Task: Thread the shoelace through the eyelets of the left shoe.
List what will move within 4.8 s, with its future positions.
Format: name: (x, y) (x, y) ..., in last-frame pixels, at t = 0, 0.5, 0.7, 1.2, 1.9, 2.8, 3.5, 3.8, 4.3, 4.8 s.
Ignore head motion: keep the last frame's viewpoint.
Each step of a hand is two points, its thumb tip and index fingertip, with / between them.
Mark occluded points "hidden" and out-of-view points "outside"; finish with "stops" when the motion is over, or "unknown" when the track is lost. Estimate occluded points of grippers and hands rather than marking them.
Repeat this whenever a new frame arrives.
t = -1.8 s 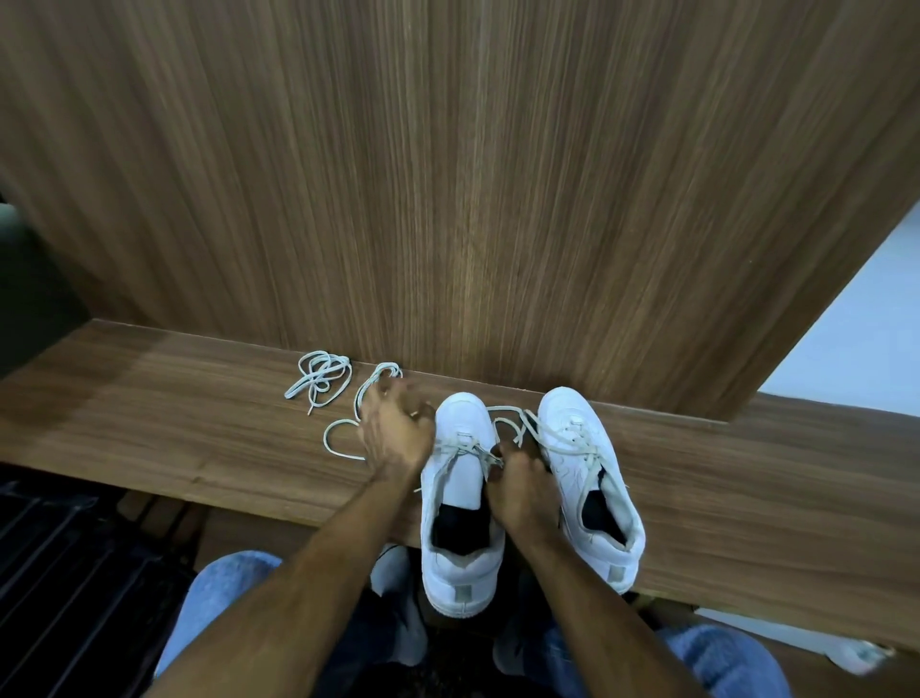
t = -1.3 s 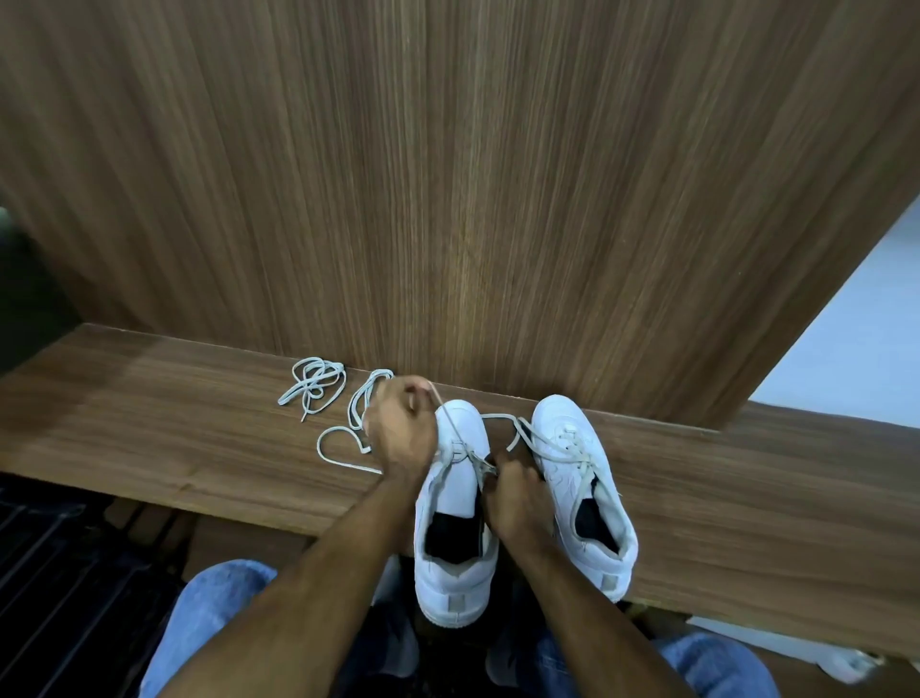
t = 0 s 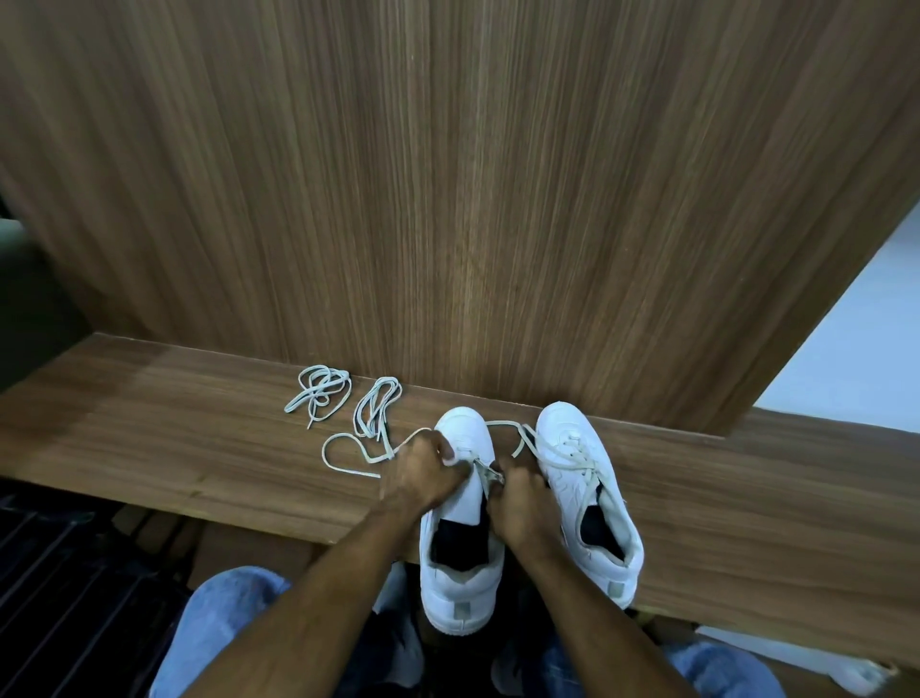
off-white shoelace: (425, 443) (422, 452) (423, 453) (426, 454) (430, 458) (433, 462) (453, 460) (455, 458) (511, 404) (478, 462)
left hand: (465, 464)/(450, 460) (445, 472)/(442, 489) (441, 471)/(440, 479) (443, 475)/(443, 477) (441, 477)/(443, 482) (444, 476)/(442, 486) (439, 480)/(442, 482) stops
right hand: (497, 485)/(490, 465) (485, 479)/(466, 446) (461, 462)/(462, 457) (461, 471)/(461, 450) (462, 469)/(463, 441) (454, 474)/(455, 457) (492, 455)/(488, 458) (489, 456)/(490, 468) (536, 319)/(527, 325) (471, 455)/(495, 471)

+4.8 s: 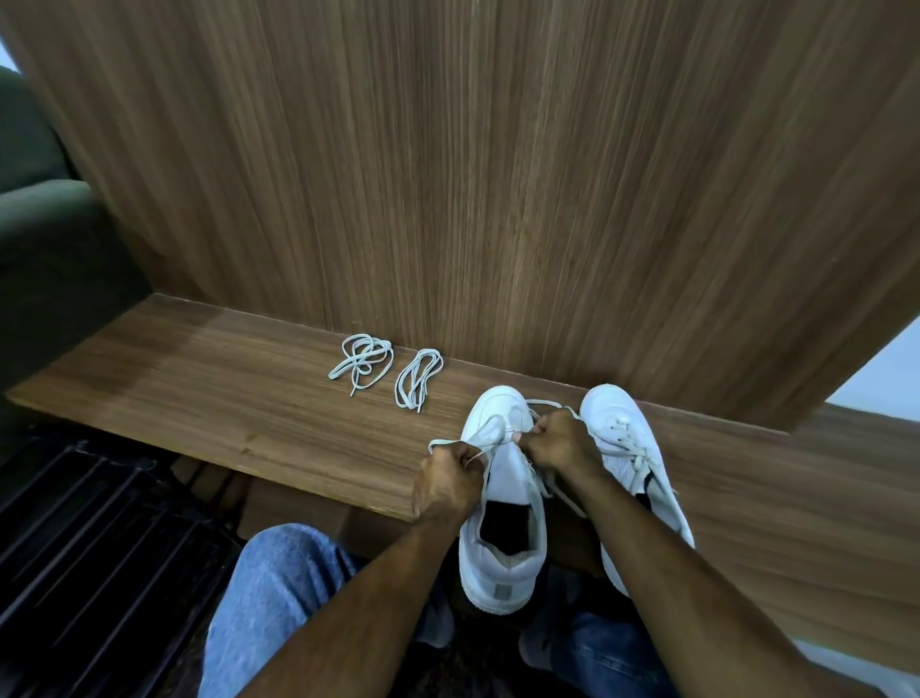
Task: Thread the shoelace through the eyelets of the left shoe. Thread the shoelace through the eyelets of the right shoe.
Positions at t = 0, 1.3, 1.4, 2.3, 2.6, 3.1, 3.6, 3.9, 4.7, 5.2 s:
off-white shoelace: (520, 440) (533, 455) (536, 449) (536, 443) (548, 444) (667, 416) outside outside outside hidden
left hand: (480, 457)/(484, 463) (479, 458)/(482, 456) (479, 458)/(481, 455) (478, 458)/(482, 455) (479, 459)/(484, 453) (677, 460)/(620, 330) outside outside (911, 577)/(894, 553) (612, 503)/(607, 463)
right hand: (513, 433)/(539, 451) (537, 446)/(542, 452) (537, 429)/(537, 439) (528, 442)/(539, 458) (539, 412)/(531, 422) (646, 391)/(658, 408) outside outside outside (641, 505)/(641, 487)

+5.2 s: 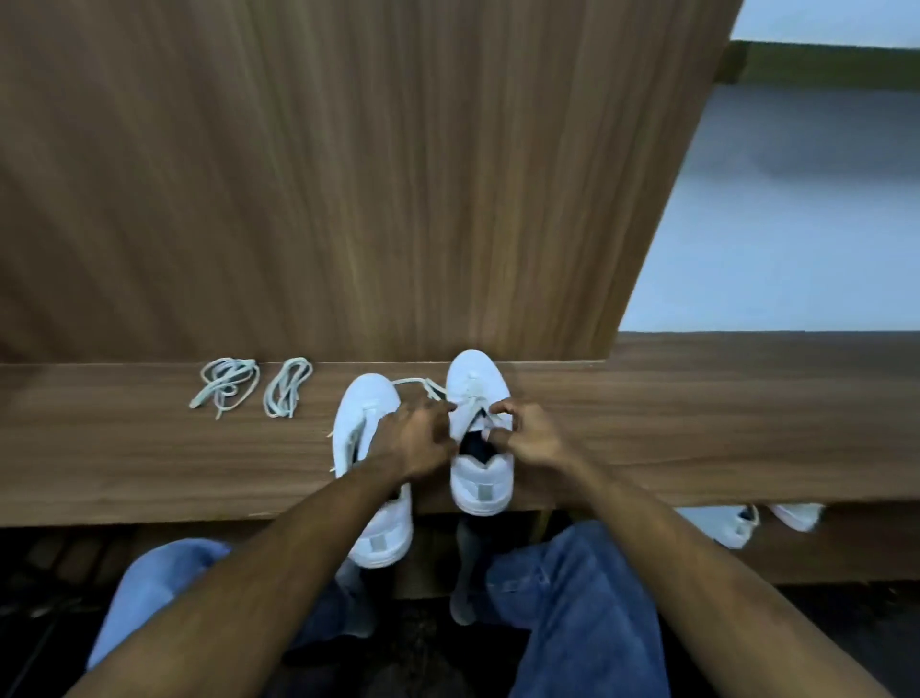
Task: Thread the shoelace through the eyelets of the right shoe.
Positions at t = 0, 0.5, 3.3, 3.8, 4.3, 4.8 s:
white sneaker: (367, 463) (335, 447) hidden hidden (339, 432) (338, 432)
white sneaker: (480, 432) (477, 438) (459, 424) stops
off-white shoelace: (457, 399) (457, 399) (448, 342) (421, 335) (414, 345) (433, 381)
left hand: (458, 440)/(455, 412) (384, 479)/(385, 441) (448, 324)/(450, 330) (415, 294)/(425, 303) (427, 314)/(427, 331) (368, 429)/(361, 394)
right hand: (485, 437)/(486, 425) (450, 454)/(461, 422) unknown

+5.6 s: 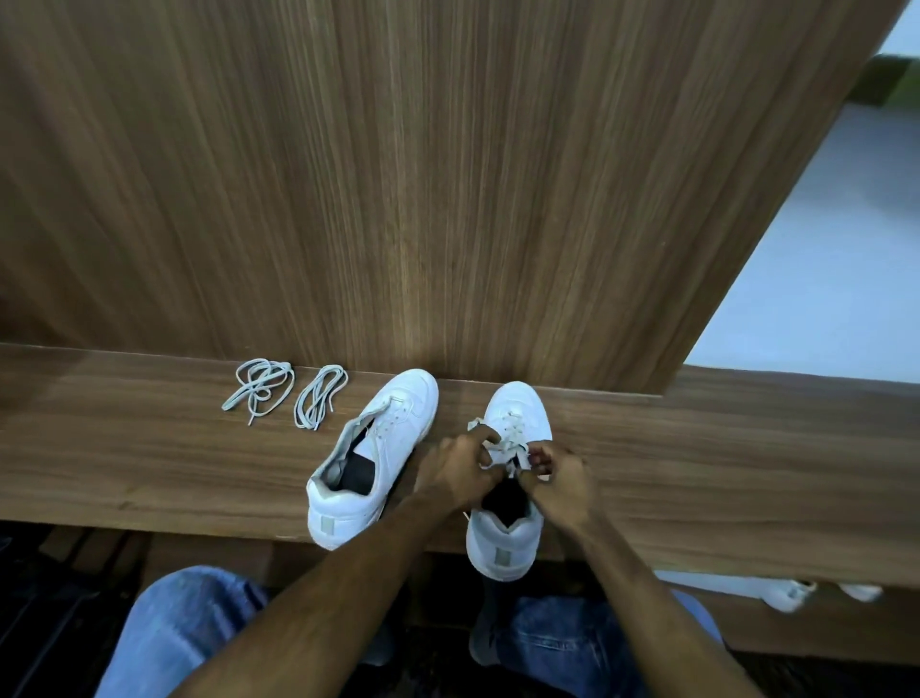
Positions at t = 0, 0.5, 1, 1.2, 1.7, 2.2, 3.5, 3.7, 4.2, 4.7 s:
off-white shoelace: (507, 446) (505, 449) (563, 390) (566, 441) (526, 450) (531, 458) (521, 455) (524, 460) (484, 449) (477, 450)
left hand: (512, 468)/(502, 438) (492, 462)/(489, 425) (494, 457)/(486, 437) (493, 462)/(493, 443) (490, 461)/(503, 424) (518, 452)/(514, 440) (511, 450)/(509, 438) (517, 444)/(509, 435) (485, 394)/(479, 378) (455, 371)/(459, 370)
right hand: (519, 472)/(520, 459) (510, 465)/(522, 469) (606, 301)/(616, 315) (587, 395)/(605, 378) (534, 464)/(533, 473) (536, 467)/(535, 484) (537, 465)/(534, 472) stops

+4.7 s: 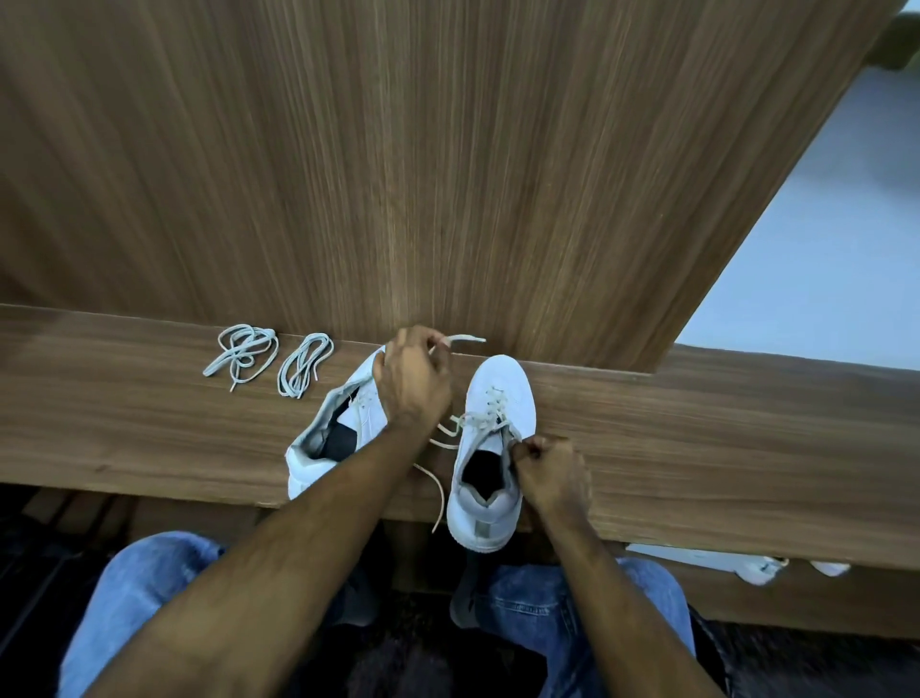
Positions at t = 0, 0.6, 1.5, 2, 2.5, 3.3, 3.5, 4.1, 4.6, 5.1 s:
off-white shoelace: (460, 423) (474, 424) (476, 425) (477, 422) (466, 427) (467, 428) (464, 426) (484, 426) (482, 424) (492, 427)
left hand: (441, 343)/(444, 341) (465, 432)/(463, 438) (469, 435)/(464, 434) (466, 437)/(461, 439) (468, 436)/(449, 445) (465, 435)/(455, 442) (465, 436)/(453, 444) (460, 444)/(442, 453) (458, 448)/(463, 410) (475, 416)/(477, 415)
right hand: (517, 439)/(517, 447) (518, 448)/(519, 450) (493, 431)/(497, 409) (507, 406)/(507, 410) (489, 446)/(494, 424) (489, 438)/(492, 414) (489, 423)/(485, 426) (486, 446)/(500, 434) (505, 438)/(506, 439) (499, 435)/(504, 438)

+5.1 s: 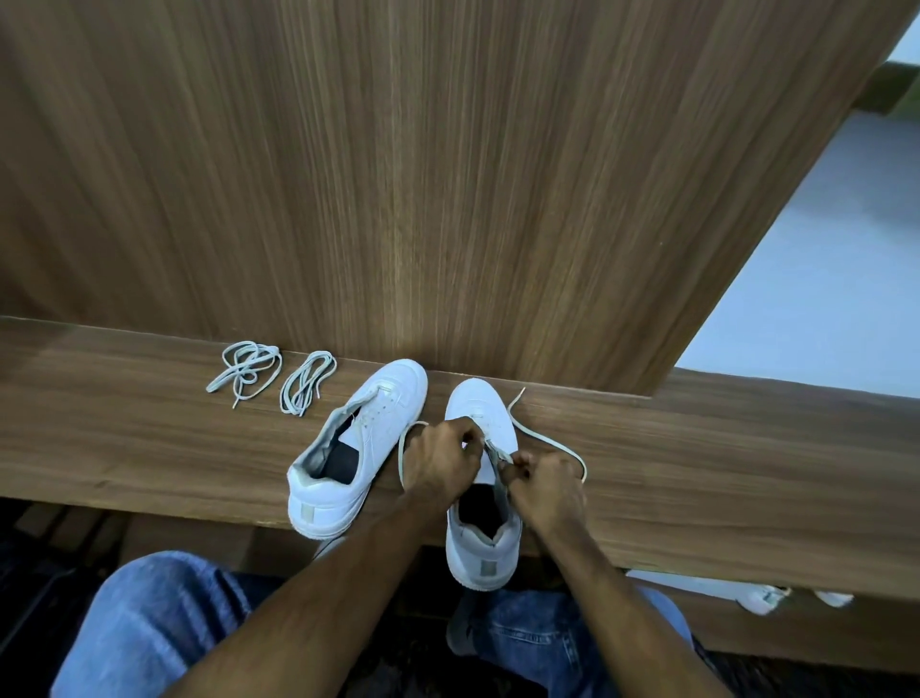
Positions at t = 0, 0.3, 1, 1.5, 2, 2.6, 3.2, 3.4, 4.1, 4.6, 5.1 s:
off-white shoelace: (493, 448) (475, 447) (501, 452) (495, 448) (463, 443) (467, 426) (440, 418) (440, 422) (462, 443) (485, 436) (464, 444)
left hand: (476, 437)/(479, 436) (433, 430)/(439, 431) (482, 428)/(476, 421) (489, 445)/(487, 432) (430, 359)/(426, 343) (437, 320)/(442, 330) (485, 454)/(467, 463) (462, 451)/(445, 465) (464, 460)/(448, 468) (457, 458)/(446, 465) (456, 457)/(440, 464)
right hand: (500, 456)/(505, 460) (506, 464)/(508, 470) (509, 464)/(512, 475) (508, 465)/(508, 469) (507, 465)/(509, 475) (507, 465)/(510, 470) (506, 467)/(508, 473) (507, 463)/(510, 430) (494, 443)/(493, 426) (539, 402)/(530, 401) (476, 442)/(474, 445)

